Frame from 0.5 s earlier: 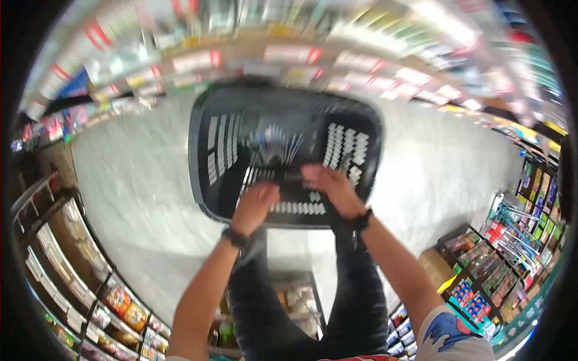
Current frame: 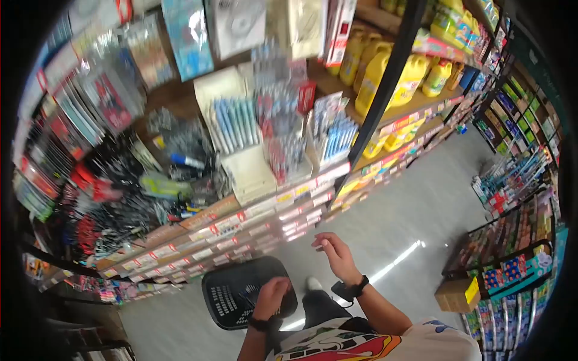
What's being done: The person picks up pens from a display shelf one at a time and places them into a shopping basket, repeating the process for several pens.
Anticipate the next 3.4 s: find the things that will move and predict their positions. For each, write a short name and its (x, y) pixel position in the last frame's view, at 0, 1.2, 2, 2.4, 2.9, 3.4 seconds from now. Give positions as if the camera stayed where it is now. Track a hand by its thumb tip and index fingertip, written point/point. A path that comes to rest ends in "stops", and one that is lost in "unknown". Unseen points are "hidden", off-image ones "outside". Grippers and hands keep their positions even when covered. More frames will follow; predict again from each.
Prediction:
pen in clear wrapper: hidden (326, 171) (239, 300) (252, 306) hidden hidden
left hand: (285, 283)/(287, 281) (320, 188)/(321, 178) (243, 307)/(243, 304) (253, 306)/(253, 309) (250, 306)/(252, 308) (257, 312)/(261, 312)
right hand: (322, 243)/(316, 237) (326, 142)/(329, 148) (241, 300)/(242, 298) (247, 304)/(250, 305) (255, 301)/(258, 303) (311, 282)/(309, 277)

